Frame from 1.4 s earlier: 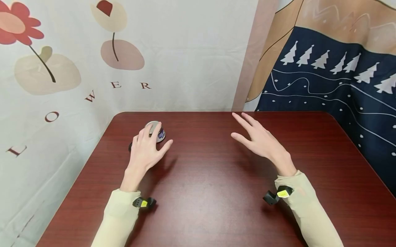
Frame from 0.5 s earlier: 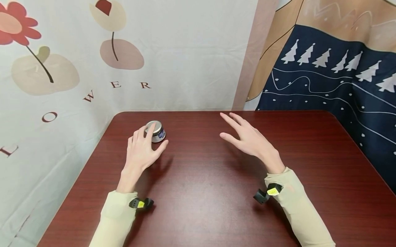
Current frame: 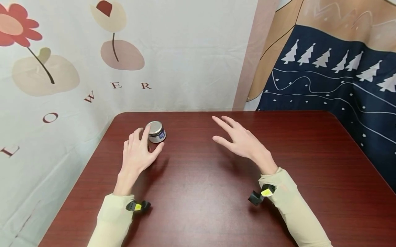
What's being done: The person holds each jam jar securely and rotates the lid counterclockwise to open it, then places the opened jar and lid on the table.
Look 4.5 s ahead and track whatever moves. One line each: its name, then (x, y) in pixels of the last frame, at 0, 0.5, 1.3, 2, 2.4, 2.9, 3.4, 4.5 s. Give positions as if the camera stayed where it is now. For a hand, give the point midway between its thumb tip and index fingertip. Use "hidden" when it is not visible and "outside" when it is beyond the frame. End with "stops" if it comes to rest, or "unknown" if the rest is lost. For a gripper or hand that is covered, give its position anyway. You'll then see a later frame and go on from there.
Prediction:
left hand: (151, 134) (147, 135) (142, 136) (139, 139) (140, 141) (141, 142) (143, 144) (143, 149)
right hand: (208, 128) (203, 129) (189, 131) (179, 136) (176, 136) (173, 138) (168, 140) (152, 145)

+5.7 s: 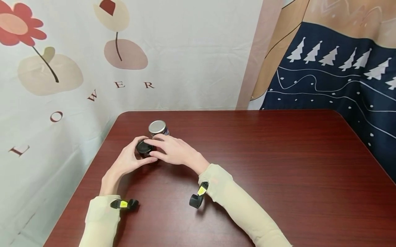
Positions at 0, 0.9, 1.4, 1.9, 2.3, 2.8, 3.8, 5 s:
left hand: (146, 149) (146, 154) (148, 153) (147, 154) (145, 156) (146, 158) (148, 158) (154, 156)

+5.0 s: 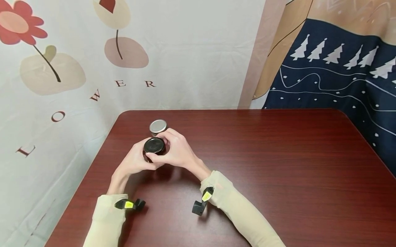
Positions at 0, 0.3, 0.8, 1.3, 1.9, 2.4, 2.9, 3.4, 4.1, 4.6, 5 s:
dark jam jar with black lid: (154, 149) (157, 148) (159, 147) (165, 147) (171, 146) (178, 146) (183, 146) (188, 145) (196, 145) (203, 143) (209, 142)
left hand: (154, 155) (158, 154) (161, 154) (165, 155) (171, 154) (175, 154) (178, 156) (181, 156) (187, 154) (195, 152) (201, 151)
right hand: (146, 148) (149, 147) (152, 147) (158, 147) (164, 146) (171, 144) (177, 144) (182, 143) (190, 142) (197, 140) (203, 139)

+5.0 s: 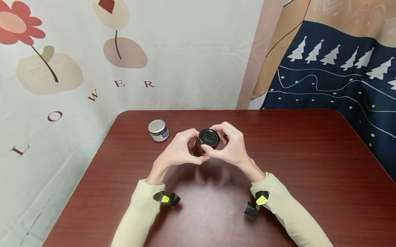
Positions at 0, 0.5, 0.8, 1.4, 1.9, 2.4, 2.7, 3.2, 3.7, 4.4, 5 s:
dark jam jar with black lid: (207, 142) (213, 141) (216, 140) (225, 140) (233, 139) (231, 141) (230, 140) (231, 140) (232, 139) (234, 141) (235, 141)
left hand: (200, 151) (207, 151) (208, 151) (217, 150) (224, 150) (222, 151) (222, 150) (221, 149) (223, 147) (227, 149) (230, 150)
right hand: (201, 139) (208, 138) (211, 136) (220, 135) (229, 135) stops

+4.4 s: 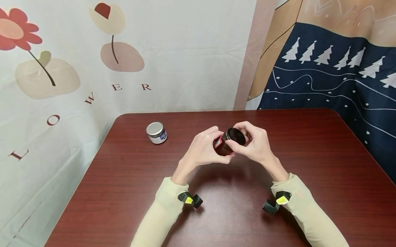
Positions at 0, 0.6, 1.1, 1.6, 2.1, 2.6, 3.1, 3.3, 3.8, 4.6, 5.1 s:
left hand: (224, 149) (227, 150) (228, 152) (228, 154) (228, 156) (228, 159) (231, 159) (231, 158) (229, 155) (227, 148) (228, 149)
right hand: (226, 135) (226, 136) (226, 139) (224, 140) (222, 142) (222, 145) (223, 145) (224, 144) (224, 138) (225, 131) (225, 132)

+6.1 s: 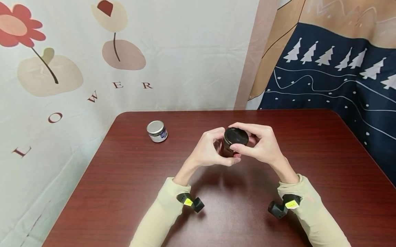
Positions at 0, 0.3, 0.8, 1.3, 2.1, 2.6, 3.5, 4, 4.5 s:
dark jam jar with black lid: (235, 142) (235, 144) (235, 147) (235, 145) (232, 137) (232, 136) (233, 140) (233, 145) (233, 151)
left hand: (232, 152) (232, 154) (233, 157) (233, 155) (229, 148) (228, 147) (230, 150) (231, 155) (232, 162)
right hand: (225, 137) (226, 139) (226, 142) (226, 139) (229, 131) (228, 132) (229, 136) (230, 141) (230, 147)

